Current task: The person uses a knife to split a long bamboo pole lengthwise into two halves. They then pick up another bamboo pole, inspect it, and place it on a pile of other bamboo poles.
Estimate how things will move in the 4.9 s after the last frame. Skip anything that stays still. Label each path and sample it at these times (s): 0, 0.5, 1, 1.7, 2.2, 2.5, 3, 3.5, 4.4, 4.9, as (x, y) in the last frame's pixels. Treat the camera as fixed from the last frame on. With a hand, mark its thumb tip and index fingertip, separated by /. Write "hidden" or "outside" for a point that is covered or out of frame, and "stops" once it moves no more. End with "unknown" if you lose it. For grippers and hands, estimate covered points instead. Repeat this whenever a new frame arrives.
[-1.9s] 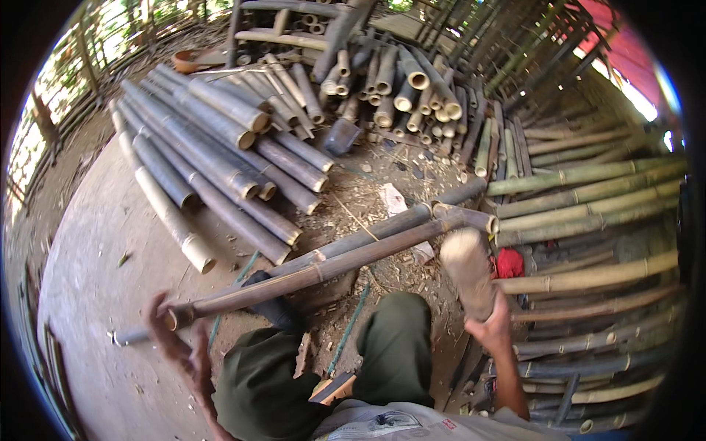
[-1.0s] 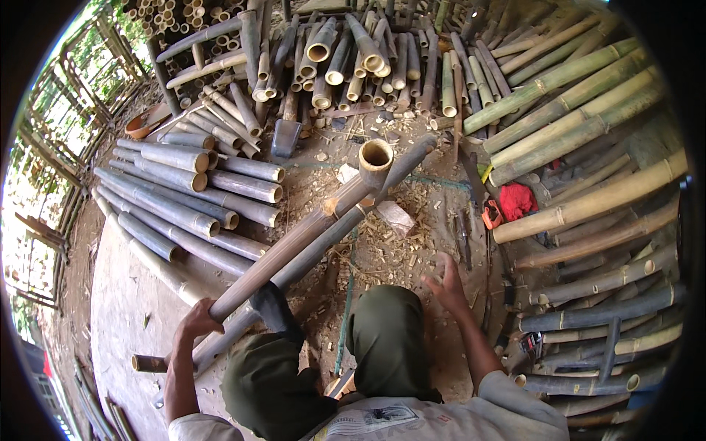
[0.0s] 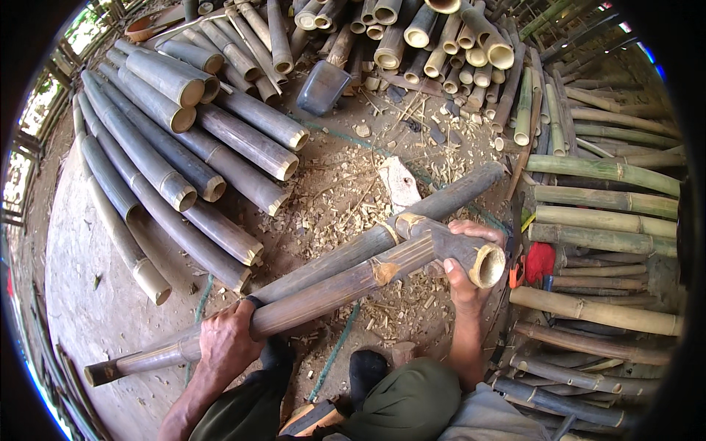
wooden mallet block: (404, 355) (404, 355) (404, 355) (404, 355) (402, 356) (451, 271) (593, 254) (562, 177) (560, 252) (551, 149)
brown bamboo pole with short crosspieces: (309, 303) (305, 290) (291, 279) (309, 298) (306, 312) (317, 288) (171, 363) (191, 337) (260, 283) (247, 277)
left hand: (258, 335)/(250, 315) (250, 327)/(246, 305) (249, 316)/(245, 291) (267, 335)/(259, 320) (427, 290)/(455, 217) (456, 270)/(470, 240) (454, 245)/(461, 216) (454, 242)/(461, 212) (448, 236)/(444, 208) (433, 232)/(432, 204)
right hand: (451, 263)/(474, 233) (437, 252)/(462, 219) (433, 187)/(433, 190) (472, 315)/(482, 298) (394, 391)/(413, 376) (429, 316)/(441, 300) (532, 317)/(565, 268) (520, 258)/(553, 223) (521, 315)/(557, 274) (529, 249)/(564, 197)

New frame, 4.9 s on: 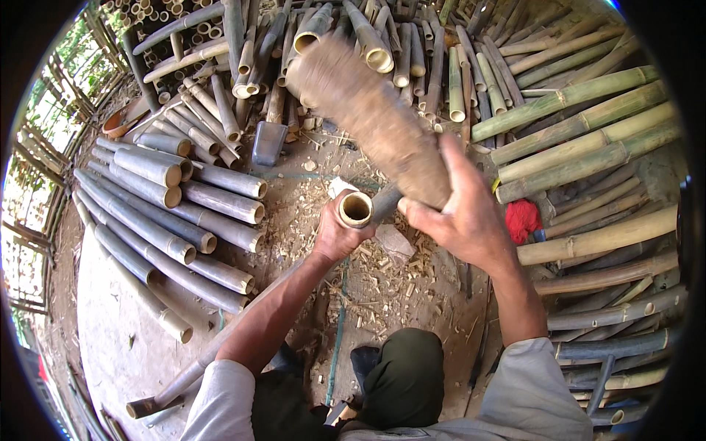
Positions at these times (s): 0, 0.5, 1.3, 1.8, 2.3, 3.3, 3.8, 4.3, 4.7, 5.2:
wooden mallet block: (373, 121) (373, 184) (401, 209) (446, 277) (413, 312) stops
brown bamboo pole with short crosspieces: (254, 305) (261, 307) (279, 318) (283, 321) (283, 321) (265, 275) (272, 275) (270, 266) (270, 274) (270, 274)
left hand: (374, 224)/(366, 203) (397, 227)/(388, 203) (407, 251)/(393, 221) (218, 267)/(196, 240) (143, 427)/(143, 419) (123, 342)/(123, 342) (131, 363)/(132, 363) (136, 374)/(128, 376) (177, 182)/(164, 174) (330, 29)/(290, 40)
right hand: (408, 202)/(428, 147) (401, 237)/(419, 198) (422, 266)/(437, 227) (432, 319)/(454, 296) (419, 272)/(445, 230) (350, 138)/(361, 132) (364, 152)/(374, 147) (416, 157)/(415, 147) (426, 258)/(439, 249) (424, 265)/(443, 254)

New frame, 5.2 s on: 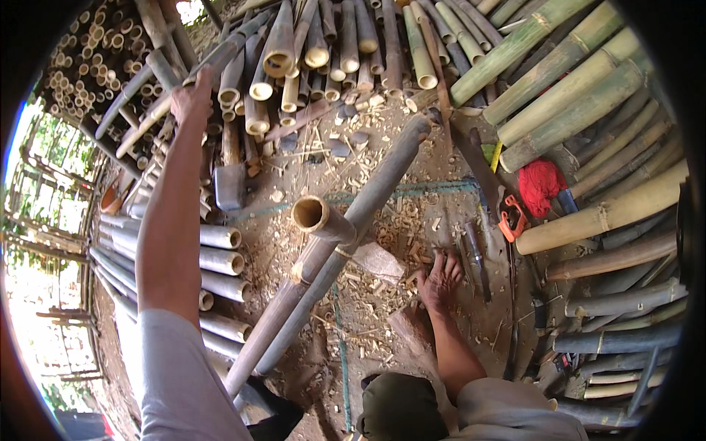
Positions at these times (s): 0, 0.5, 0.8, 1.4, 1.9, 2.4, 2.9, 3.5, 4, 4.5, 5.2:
thick dark blue-gray bamboo pole: (226, 53) (131, 119) (75, 290) (160, 313) (136, 337) (172, 371) (167, 385) (193, 406) (202, 409) (212, 408) (221, 417)
left hand: (210, 64)/(188, 91) (83, 190)/(98, 198) (102, 410)/(105, 394) outside outside outside outside/(142, 439) outside outside (159, 440)/(158, 434) outside/(158, 440)
right hand: (422, 270)/(439, 251) (416, 263)/(435, 244) (452, 215)/(470, 209) (176, 258)/(191, 258) (121, 317)/(131, 303) (182, 220)/(194, 209) (179, 285)/(199, 261) (205, 353)/(213, 331) (226, 354)/(223, 333) (236, 368)/(236, 339) (253, 391)/(254, 376)

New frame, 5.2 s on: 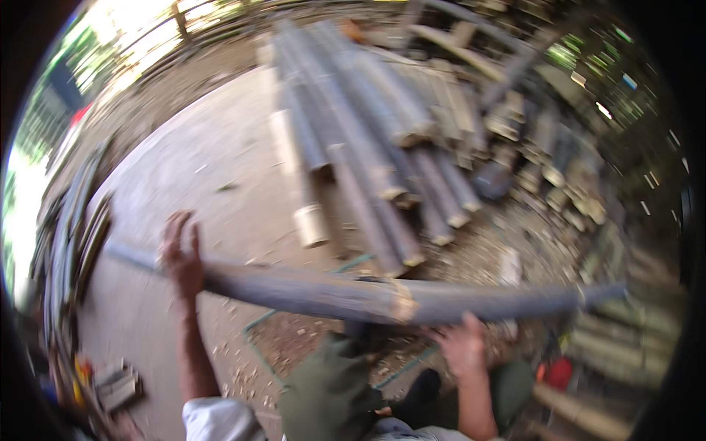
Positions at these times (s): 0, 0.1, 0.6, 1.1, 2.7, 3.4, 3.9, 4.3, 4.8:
wooden mallet block: hidden hidden (478, 373) (482, 345) (537, 328) (610, 282) (594, 235) (589, 238) (562, 239)
thick dark blue-gray bamboo pole: (370, 300) (394, 295) (455, 257) (470, 236) (464, 244) (463, 251) (463, 261) (462, 260) (381, 252)
left hand: (193, 226)/(188, 214) (236, 233)/(226, 208) (407, 281)/(416, 248) (424, 263)/(439, 220) (434, 265)/(446, 228) (436, 264)/(442, 240) (441, 276)/(445, 252) (439, 275)/(444, 249) (445, 268)/(447, 253)
right hand: (466, 318)/(450, 305) (458, 319)/(444, 315) (481, 387)/(492, 388) (462, 375)/(477, 368) (526, 347)/(527, 333) (590, 301)/(604, 294) (587, 267)/(605, 241) (571, 272)/(596, 250) (556, 273)/(578, 237)

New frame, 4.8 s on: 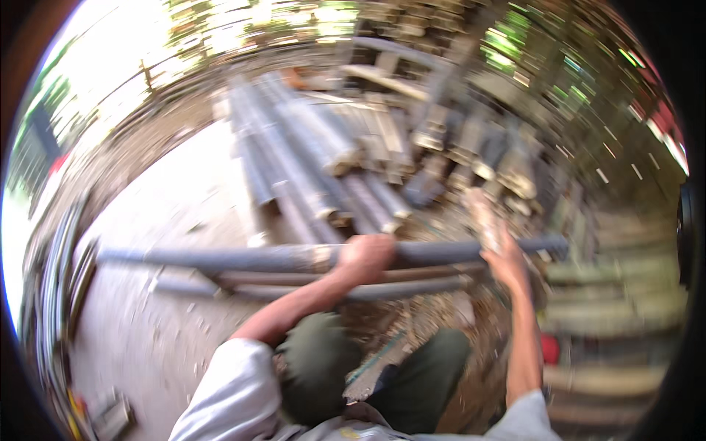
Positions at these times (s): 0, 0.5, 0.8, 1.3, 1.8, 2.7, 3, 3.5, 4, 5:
wooden mallet block: (483, 220) (210, 240) (216, 236) (306, 192) (501, 275) hidden hidden hidden hidden hidden
brown bamboo pole with short crosspieces: (320, 279) (320, 279) (320, 279) (320, 279) (320, 279) (320, 279) (351, 284) hidden hidden hidden
gray bamboo pole with holes: (359, 292) (359, 292) (359, 292) (359, 292) (359, 292) (359, 292) (354, 293) hidden hidden (645, 260)
thick dark blue-gray bamboo pole: (320, 258) (335, 248) (333, 249) (329, 256) (369, 252) (365, 271) (364, 268) (390, 285) (461, 261) hidden
left hand: (377, 265)/(377, 253) (396, 252)/(394, 242) (394, 256)/(393, 245) (391, 263)/(388, 249) (376, 268)/(376, 241) (366, 308)/(370, 303) (329, 295)/(336, 291) (320, 268)/(324, 262) (363, 171)/(358, 147) unknown
right hand: (483, 251)/(501, 215) (241, 261)/(226, 214) (241, 262)/(230, 217) (337, 229)/(342, 173) (491, 306)/(520, 289) (447, 275)/(448, 251) (437, 267)/(439, 253) (444, 288)/(450, 273) (496, 308)/(540, 290) (621, 381)/(639, 379)

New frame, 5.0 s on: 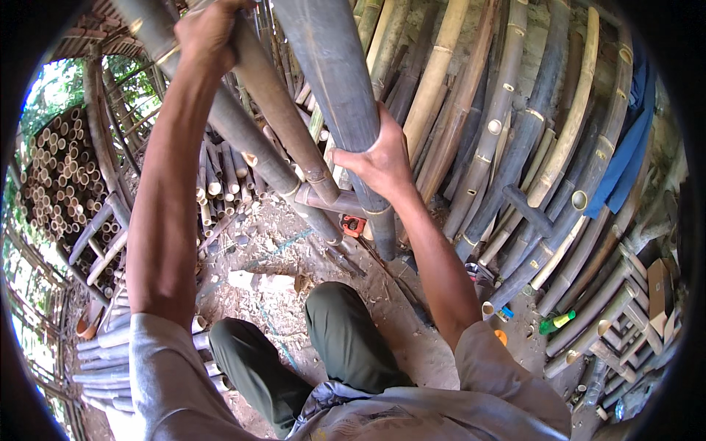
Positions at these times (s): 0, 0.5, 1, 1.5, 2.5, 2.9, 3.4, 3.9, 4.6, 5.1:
brown bamboo pole with short crosspieces: (263, 88) (364, 74) outside outside (350, 126) (356, 120) (372, 117) (395, 26) (428, 42) (430, 105)
gray bamboo pole with holes: (226, 116) (327, 97) outside outside (337, 122) (344, 119) (364, 121) (375, 20) (405, 37) (393, 112)
thick dark blue-gray bamboo pole: (325, 55) (408, 65) (371, 5) outside (365, 106) (375, 97) (399, 100) (419, 35) (444, 48) (443, 110)
long yellow bamboo pole: (436, 72) (436, 72) (436, 72) (446, 53) (455, 107) (447, 94) (446, 92) (460, 47) (462, 54) (461, 99)
left hand: outside (372, 22)/(372, 10) (409, 49)/(381, 30) (374, 37)/(359, 31) (373, 30)/(362, 29) (389, 25)/(378, 21) (422, 37)/(406, 30) (430, 71)/(409, 60) (448, 86)/(421, 64) (385, 244)/(367, 234)
right hand: (336, 150)/(357, 114) (371, 159)/(404, 145) (378, 139)/(401, 128) (418, 97)/(448, 96) (461, 55)/(474, 45) (446, 72)/(470, 64) (429, 102)/(461, 91) (437, 98)/(461, 94) (443, 98)/(466, 96) (454, 97)/(477, 92)

